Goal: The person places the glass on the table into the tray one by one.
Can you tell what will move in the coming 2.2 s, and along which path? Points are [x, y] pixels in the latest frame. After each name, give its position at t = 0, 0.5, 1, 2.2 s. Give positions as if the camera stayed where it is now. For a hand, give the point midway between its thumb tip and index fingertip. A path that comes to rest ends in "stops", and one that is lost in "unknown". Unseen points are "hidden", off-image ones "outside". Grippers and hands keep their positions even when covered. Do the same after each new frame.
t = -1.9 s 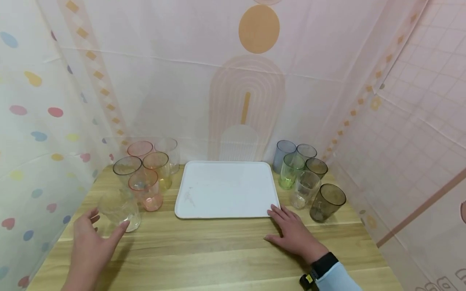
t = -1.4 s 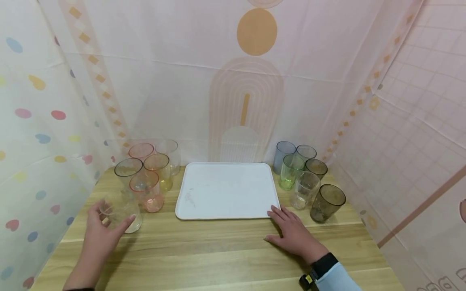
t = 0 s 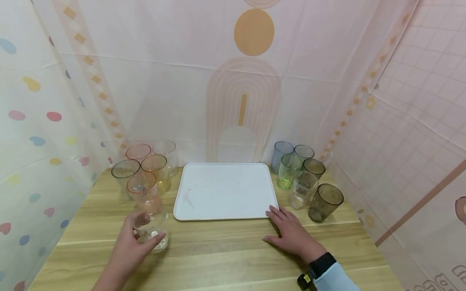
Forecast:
clear glass: [153, 229] [174, 208] [184, 185] [193, 154]
left hand: [147, 221] [168, 205] [176, 182] [183, 150]

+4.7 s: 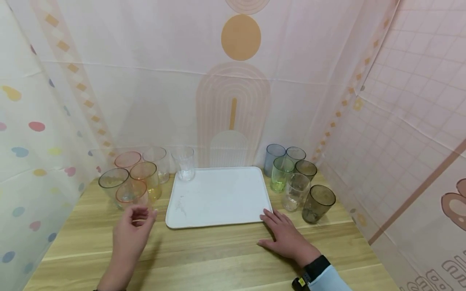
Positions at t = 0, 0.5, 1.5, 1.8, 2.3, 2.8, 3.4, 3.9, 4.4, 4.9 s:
pink glass: [135, 200] [135, 200] [135, 201] [135, 201] [138, 202] [161, 197] [178, 182] [181, 178] stops
left hand: [144, 208] [117, 204] [127, 200] [128, 199] [133, 202] [154, 198] [170, 183] [172, 178] stops

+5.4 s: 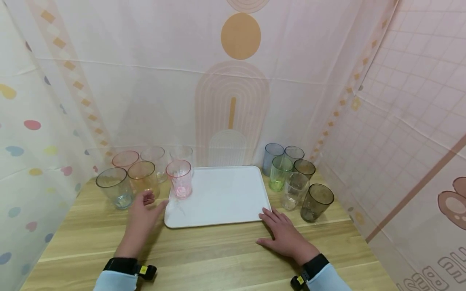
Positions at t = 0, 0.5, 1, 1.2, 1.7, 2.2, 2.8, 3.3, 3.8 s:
light blue glass: [116, 188] [116, 188] [116, 188] [116, 189] [115, 195] [139, 202] [173, 200] stops
left hand: [150, 194] [98, 192] [107, 183] [110, 182] [110, 188] [134, 194] [167, 194] stops

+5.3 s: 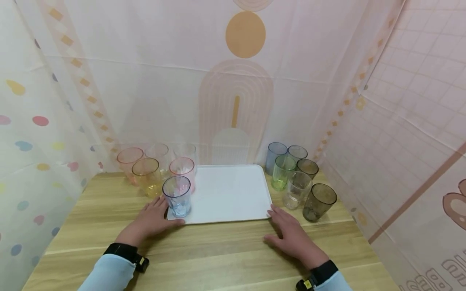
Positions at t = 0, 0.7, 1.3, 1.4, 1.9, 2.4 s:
smoky gray glass: [320, 203] [320, 203] [320, 204] [319, 205] [295, 210] [255, 196]
right hand: [256, 222] [311, 207] [308, 198] [308, 199] [284, 205] [246, 192]

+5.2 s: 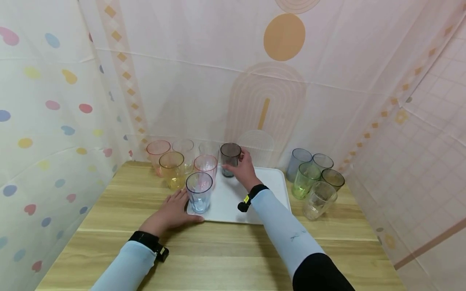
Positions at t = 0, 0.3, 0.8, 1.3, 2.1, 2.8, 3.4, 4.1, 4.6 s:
clear glass: [320, 200] [320, 200] [320, 200] [320, 200] [320, 201] [312, 199] [279, 189] [241, 179] [230, 175]
right hand: [223, 157] [237, 173] [274, 207] [311, 204] [305, 199] [297, 198] [266, 188] [229, 181] [218, 176]

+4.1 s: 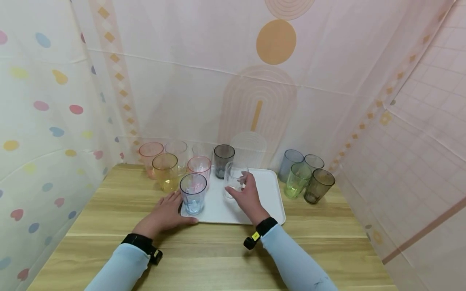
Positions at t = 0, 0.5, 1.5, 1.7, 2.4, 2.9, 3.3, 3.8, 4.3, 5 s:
clear glass: [235, 180] [223, 176] stops
smoky gray glass: [319, 187] [319, 187] [319, 187] [319, 187] [319, 187] [319, 187] [319, 186] [320, 188] [314, 198] [263, 200]
right hand: [223, 182] [212, 177] [213, 178] [220, 181] [293, 199] [317, 186] [312, 180] [310, 182] [304, 192] [256, 195]

